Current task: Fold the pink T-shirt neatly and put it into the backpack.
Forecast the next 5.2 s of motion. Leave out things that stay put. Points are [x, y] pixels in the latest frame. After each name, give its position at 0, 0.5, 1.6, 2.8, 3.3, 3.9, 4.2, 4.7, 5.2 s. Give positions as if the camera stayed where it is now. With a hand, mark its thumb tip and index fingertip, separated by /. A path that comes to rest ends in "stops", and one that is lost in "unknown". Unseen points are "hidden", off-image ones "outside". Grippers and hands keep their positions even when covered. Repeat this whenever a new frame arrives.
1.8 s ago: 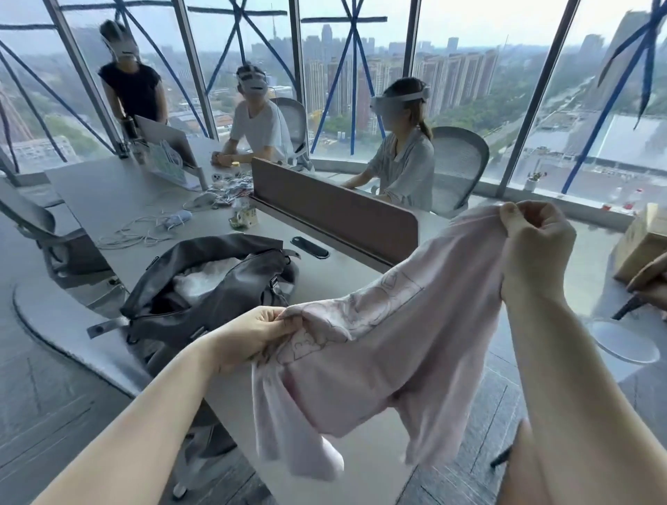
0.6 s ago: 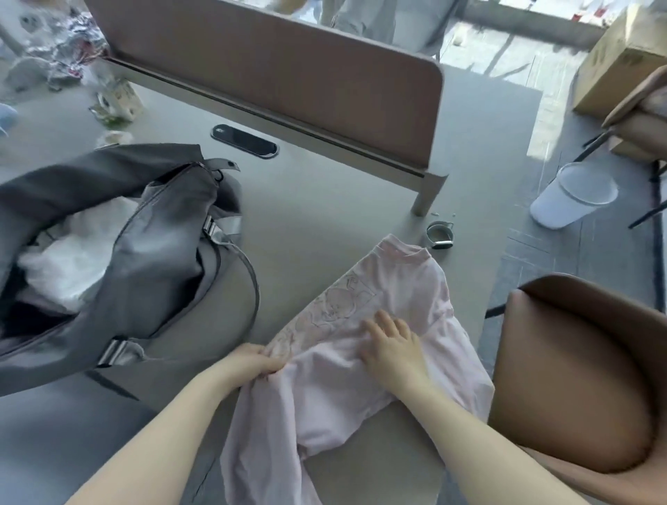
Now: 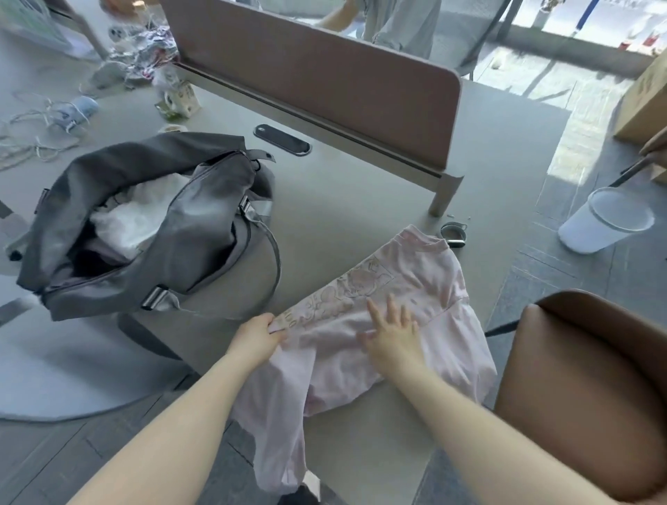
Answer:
pink T-shirt: [352, 338] [341, 337] [331, 347] [327, 355] [318, 342] [319, 347] [324, 359] [327, 365] [325, 368]
left hand: [283, 332]/[275, 337] [271, 323]/[259, 332] [256, 348]/[245, 348] [275, 328]/[267, 328] [251, 306]/[253, 312] [247, 321]/[247, 328] [278, 338]/[269, 335] [279, 350]/[270, 353] [281, 350]/[276, 348]
right hand: [361, 331]/[370, 298] [395, 355]/[391, 322] [299, 413]/[303, 427] [272, 425]/[275, 417] [276, 410]/[273, 421] [280, 427]/[264, 447] [280, 451]/[269, 461] [288, 474]/outside [289, 474]/[281, 471]

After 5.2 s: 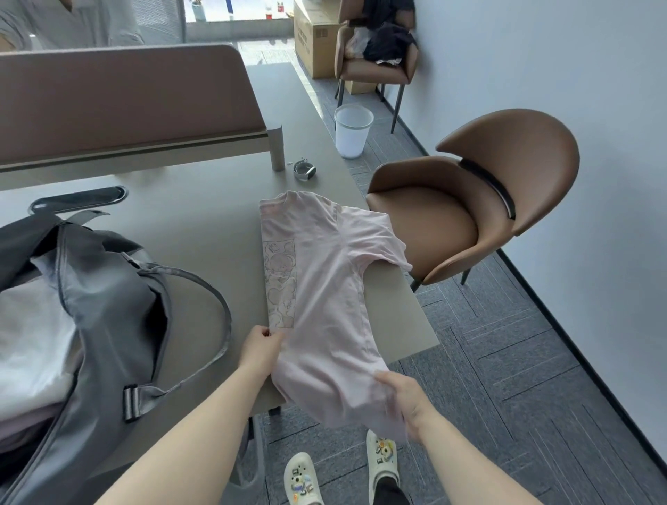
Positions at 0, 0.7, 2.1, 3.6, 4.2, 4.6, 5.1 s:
pink T-shirt: [324, 304] [322, 301] [310, 278] [311, 276] [316, 276] [320, 279] [329, 270]
left hand: [282, 332]/[277, 337] [281, 324]/[275, 338] [257, 221]/[255, 212] [273, 231]/[268, 227] [294, 231]/[291, 219] [324, 203]/[328, 202] [357, 194]/[353, 195]
right hand: [371, 375]/[364, 385] [391, 330]/[392, 328] [359, 212]/[368, 201] [360, 206]/[367, 205] [383, 195]/[380, 184] [378, 227]/[379, 226] [384, 220]/[392, 224]

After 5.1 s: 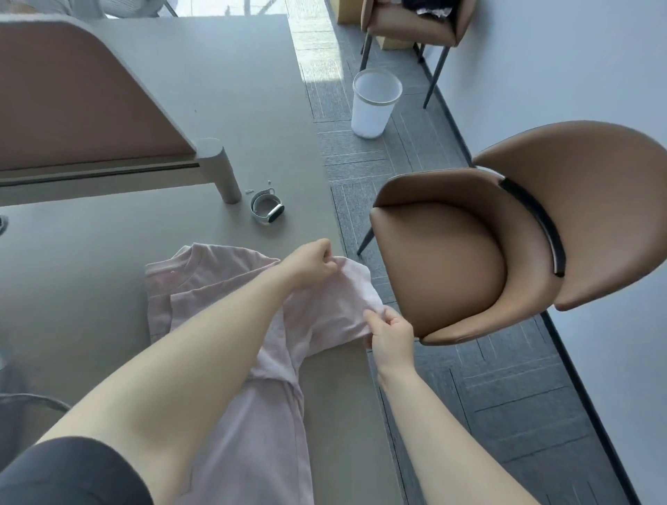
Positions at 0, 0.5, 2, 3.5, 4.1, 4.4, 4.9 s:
pink T-shirt: [263, 401] [261, 402] [238, 417] outside outside outside outside
left hand: [333, 261]/[326, 263] [341, 253]/[358, 248] [232, 358]/[239, 345] outside outside outside outside
right hand: [363, 315]/[374, 331] [372, 320]/[387, 347] [297, 399]/[300, 394] outside outside outside outside

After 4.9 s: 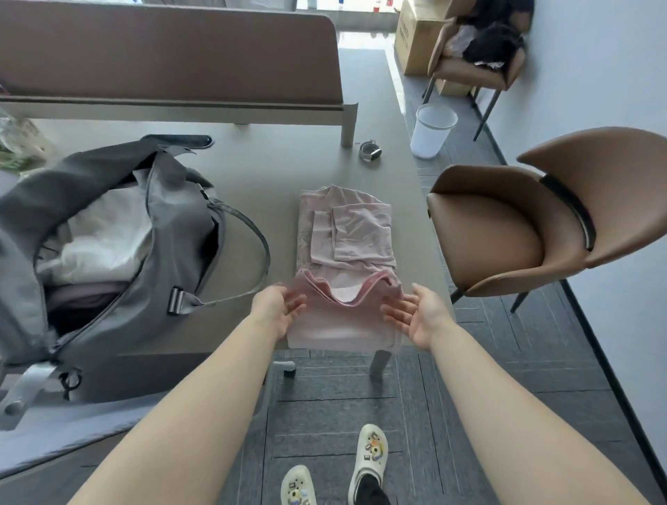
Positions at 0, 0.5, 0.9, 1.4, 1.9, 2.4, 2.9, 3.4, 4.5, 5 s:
pink T-shirt: [345, 271] [344, 269] [347, 272] [346, 276] [345, 276] [351, 267] [349, 242] [347, 247] [136, 188] [80, 231]
left hand: [285, 296]/[290, 290] [287, 321]/[288, 328] [289, 320]/[286, 308] [290, 339]/[282, 310] [312, 368]/[318, 320] [308, 327]/[306, 336] [299, 223]/[304, 232] [311, 213]/[301, 219] [53, 150]/[38, 169] [19, 196]/[28, 198]
right hand: [409, 289]/[394, 299] [398, 318]/[404, 326] [408, 334]/[395, 326] [409, 359]/[401, 332] [374, 366]/[371, 331] [406, 319]/[404, 323] [398, 212]/[390, 207] [372, 224]/[387, 225] [198, 143]/[202, 163] [113, 205]/[110, 211]

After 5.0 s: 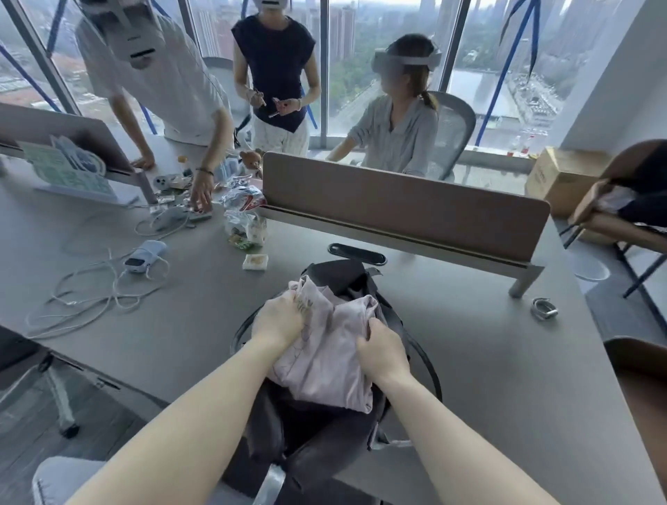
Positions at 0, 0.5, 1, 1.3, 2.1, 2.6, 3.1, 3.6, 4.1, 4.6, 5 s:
pink T-shirt: [328, 346] [329, 348] [399, 364] [483, 389] [474, 378] [479, 390] stops
gray duffel bag: [318, 380] [320, 379] [386, 377] [460, 396] [440, 397] [447, 396] [456, 404] [450, 394] [427, 402] [426, 404] [439, 395]
left hand: [298, 305]/[297, 306] [278, 325]/[276, 335] [373, 322]/[362, 340] [413, 335]/[430, 327] [368, 346]/[382, 334] [416, 465]/[407, 443] [427, 435]/[425, 423] [477, 416]/[459, 410] [424, 373]/[420, 326] [393, 357]/[396, 307] [404, 305]/[409, 312]
right hand: [365, 335]/[362, 339] [400, 360]/[397, 359] [515, 358]/[500, 357] [587, 370]/[572, 365] [435, 386]/[428, 366] [504, 445]/[509, 451] [517, 490]/[514, 474] [562, 454]/[563, 456] [536, 382]/[535, 363] [525, 348]/[550, 362] [515, 329]/[533, 341]

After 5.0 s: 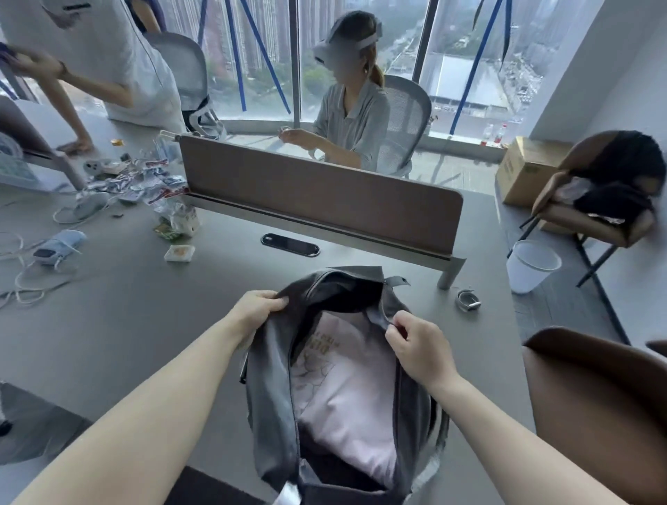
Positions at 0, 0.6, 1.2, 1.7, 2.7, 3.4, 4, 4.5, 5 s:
gray duffel bag: [342, 390] [360, 391] [351, 394] [370, 391] [386, 394] [384, 396] [386, 391] [389, 399] [385, 402]
left hand: [289, 301]/[294, 308] [369, 298]/[371, 294] [385, 339]/[386, 322] [440, 303]/[426, 294] [420, 306]/[424, 309] [377, 351]/[381, 358] [333, 410]/[340, 414] outside [365, 410]/[365, 409]
right hand: [393, 326]/[407, 338] [424, 314]/[411, 312] [403, 295]/[388, 286] [437, 294]/[449, 299] [438, 312]/[422, 297] [415, 334]/[401, 319] [402, 337]/[401, 337] [409, 338]/[408, 339] [433, 355]/[428, 352]

